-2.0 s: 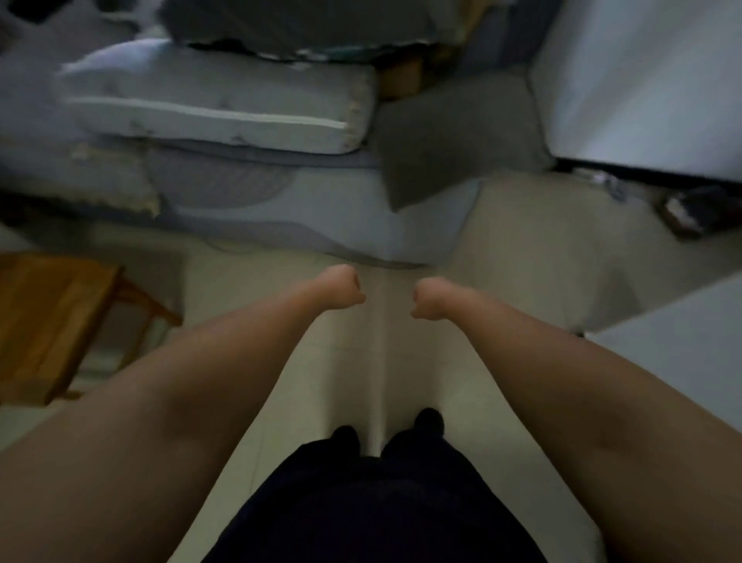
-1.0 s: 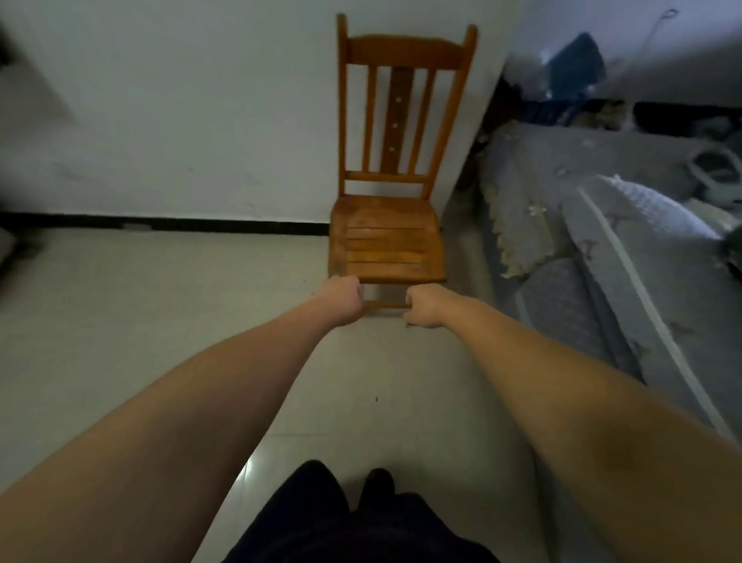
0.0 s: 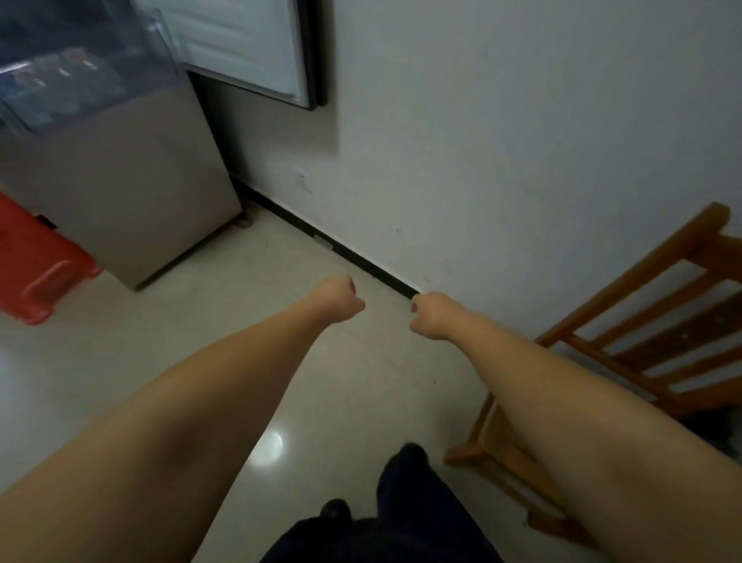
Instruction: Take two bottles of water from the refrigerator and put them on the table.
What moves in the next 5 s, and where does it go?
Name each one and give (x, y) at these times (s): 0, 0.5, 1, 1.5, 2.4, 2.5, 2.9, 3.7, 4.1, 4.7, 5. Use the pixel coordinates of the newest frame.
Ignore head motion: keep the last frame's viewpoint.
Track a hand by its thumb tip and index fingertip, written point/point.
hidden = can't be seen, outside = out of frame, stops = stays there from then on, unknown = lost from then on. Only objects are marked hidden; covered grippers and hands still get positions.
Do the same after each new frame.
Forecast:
red-label water bottle: (100, 77) (100, 77) (100, 77) (100, 77) (100, 77) (100, 77) (100, 80) (128, 80) (105, 38) (113, 0) outside
red-label water bottle: (74, 85) (74, 85) (74, 85) (74, 85) (74, 85) (74, 85) (81, 97) (90, 103) (69, 69) (71, 19) (92, 9)
left hand: (359, 299)/(349, 288) (320, 207)/(310, 205) (215, 172)/(211, 178) (122, 103)/(118, 109) (63, 26)/(50, 51) (67, 38)/(51, 57) (66, 60)/(50, 65) (88, 80)/(41, 71) (48, 23)/(49, 46) outside outside
right hand: (415, 320)/(415, 309) (360, 205)/(359, 203) (251, 166)/(250, 163) (147, 107)/(150, 107) (64, 32)/(70, 35) (66, 45)/(72, 47) (77, 68)/(95, 60) (105, 70)/(115, 47) (75, 13)/(81, 23) outside outside

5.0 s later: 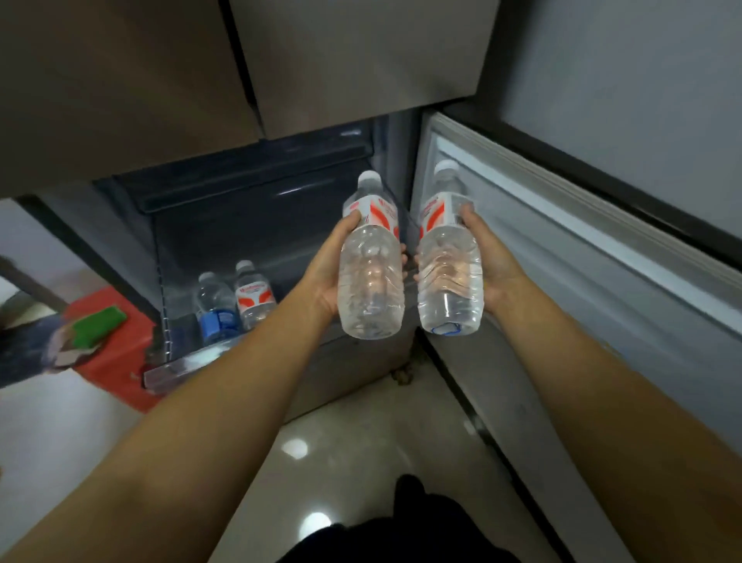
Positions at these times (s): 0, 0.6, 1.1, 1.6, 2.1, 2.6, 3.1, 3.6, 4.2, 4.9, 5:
red-label water bottle: (449, 253) (528, 446) outside outside outside hidden hidden hidden hidden hidden hidden
red-label water bottle: (371, 258) (445, 376) (530, 541) outside outside outside hidden hidden hidden hidden hidden
left hand: (369, 214)/(405, 245) (468, 366)/(466, 371) outside/(586, 533) outside outside unknown
right hand: (456, 205)/(419, 237) (516, 413)/(527, 413) outside outside outside unknown

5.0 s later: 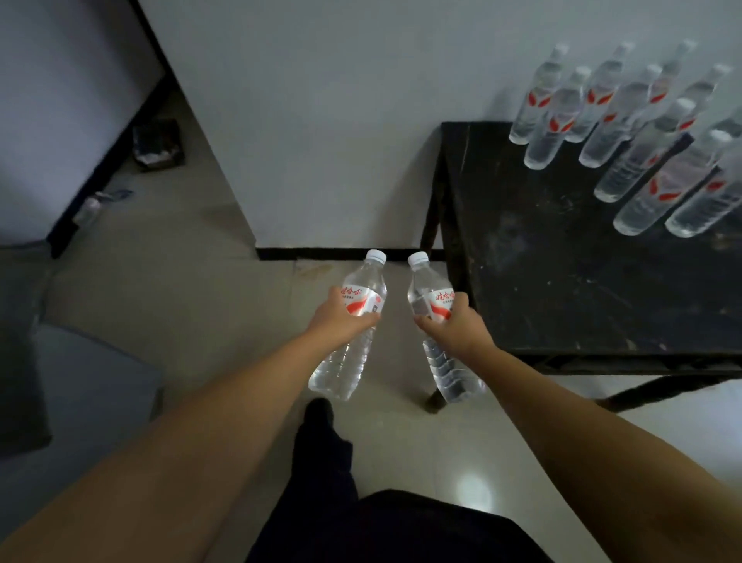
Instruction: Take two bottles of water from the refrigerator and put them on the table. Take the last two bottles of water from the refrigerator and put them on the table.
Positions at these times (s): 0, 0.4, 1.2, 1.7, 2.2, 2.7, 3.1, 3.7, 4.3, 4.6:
red-label water bottle: (441, 326) (440, 237) (567, 187) (617, 172) (602, 176) (599, 181) (598, 182) (598, 182) hidden hidden
red-label water bottle: (351, 326) (365, 222) (513, 160) (586, 140) (579, 146) (579, 152) (578, 154) (578, 154) hidden hidden
left hand: (379, 313)/(348, 290) (390, 218)/(374, 201) (532, 164)/(526, 145) (593, 153)/(595, 133) (577, 162)/(582, 140) (577, 167)/(582, 147) (546, 172)/(549, 153) (432, 161)/(428, 159) (296, 162)/(293, 163) (245, 187)/(242, 186)
right hand: (414, 314)/(445, 300) (422, 220)/(453, 224) (555, 172)/(586, 184) (599, 167)/(639, 175) (584, 173)/(627, 182) (581, 179)/(624, 188) (553, 226)/(584, 244) (471, 178)/(479, 178) (349, 166)/(351, 169) (303, 171)/(301, 175)

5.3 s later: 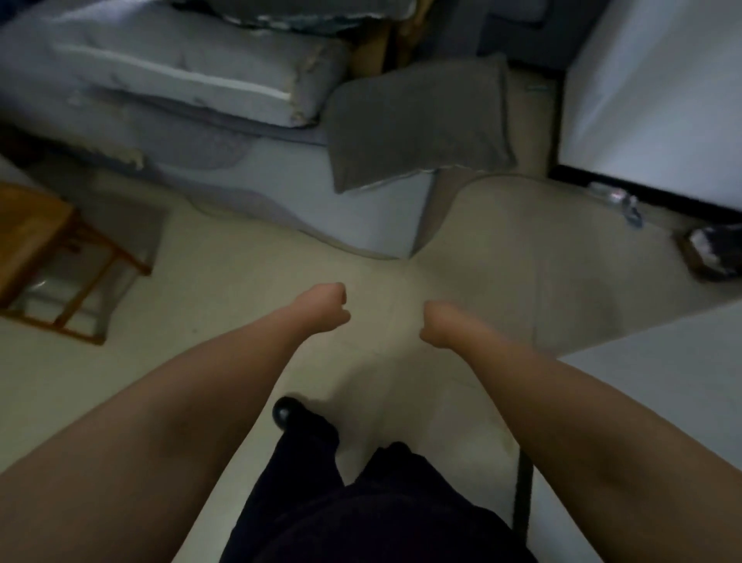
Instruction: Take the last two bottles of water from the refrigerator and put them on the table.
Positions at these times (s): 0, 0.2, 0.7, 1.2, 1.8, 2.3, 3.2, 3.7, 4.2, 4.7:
left hand: (348, 308)/(341, 296) (270, 297)/(266, 287) (50, 309)/(48, 310) outside outside outside unknown
right hand: (426, 326)/(429, 315) (347, 291)/(351, 282) (153, 263)/(160, 253) outside outside outside unknown

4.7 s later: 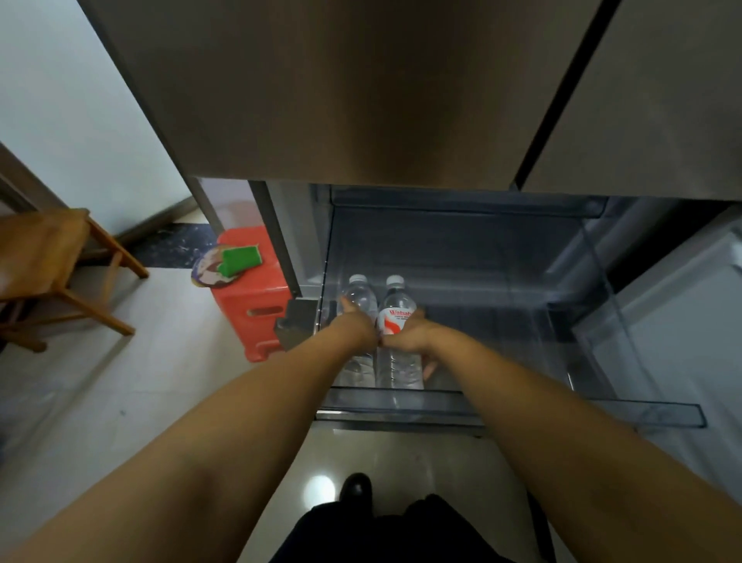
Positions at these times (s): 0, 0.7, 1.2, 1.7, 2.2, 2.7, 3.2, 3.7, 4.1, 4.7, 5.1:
red-label water bottle: (399, 334) (419, 332) (491, 314) (565, 340) (647, 469) outside outside hidden hidden hidden hidden
blue-label water bottle: (358, 330) (359, 330) (415, 307) (473, 317) (521, 388) outside outside outside hidden hidden hidden
left hand: (377, 331)/(362, 309) (376, 337)/(336, 292) (436, 275)/(432, 298) (499, 284)/(511, 312) (575, 365)/(571, 421) outside outside unknown
right hand: (367, 343)/(414, 313) (399, 334)/(422, 310) (488, 287)/(471, 300) (582, 317)/(534, 316) (664, 442)/(623, 426) outside outside unknown

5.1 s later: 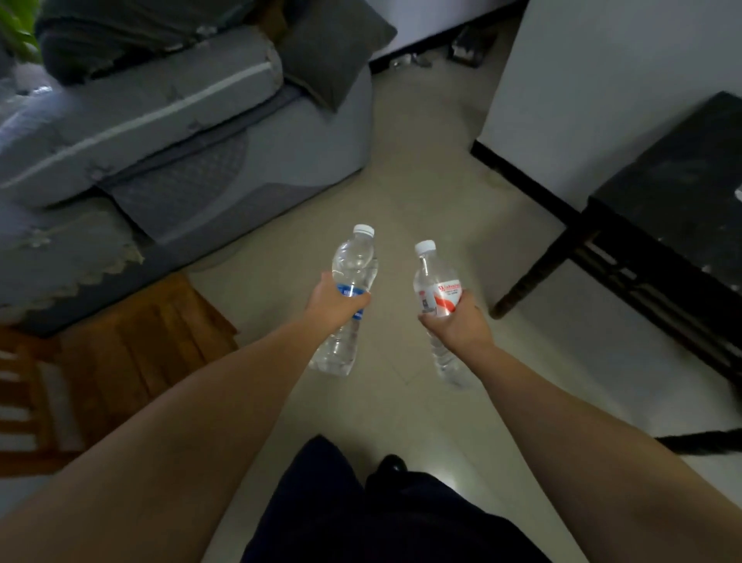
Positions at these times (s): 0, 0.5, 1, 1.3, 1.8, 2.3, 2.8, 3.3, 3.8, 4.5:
red-label water bottle: (444, 313) (483, 238) (519, 199) (581, 160) (649, 146) (711, 114) outside outside outside outside
blue-label water bottle: (347, 301) (401, 192) (460, 147) (525, 113) (602, 102) (682, 62) outside outside outside outside
left hand: (369, 298)/(353, 289) (416, 198)/(414, 193) (473, 150)/(473, 142) (540, 115)/(534, 108) (614, 109)/(613, 99) (693, 66)/(697, 59) outside outside outside outside
right hand: (420, 313)/(448, 301) (464, 219)/(493, 227) (508, 174)/(534, 187) (570, 136)/(596, 149) (644, 121)/(664, 136) (709, 85)/(733, 103) outside outside outside (716, 110)/(726, 138)

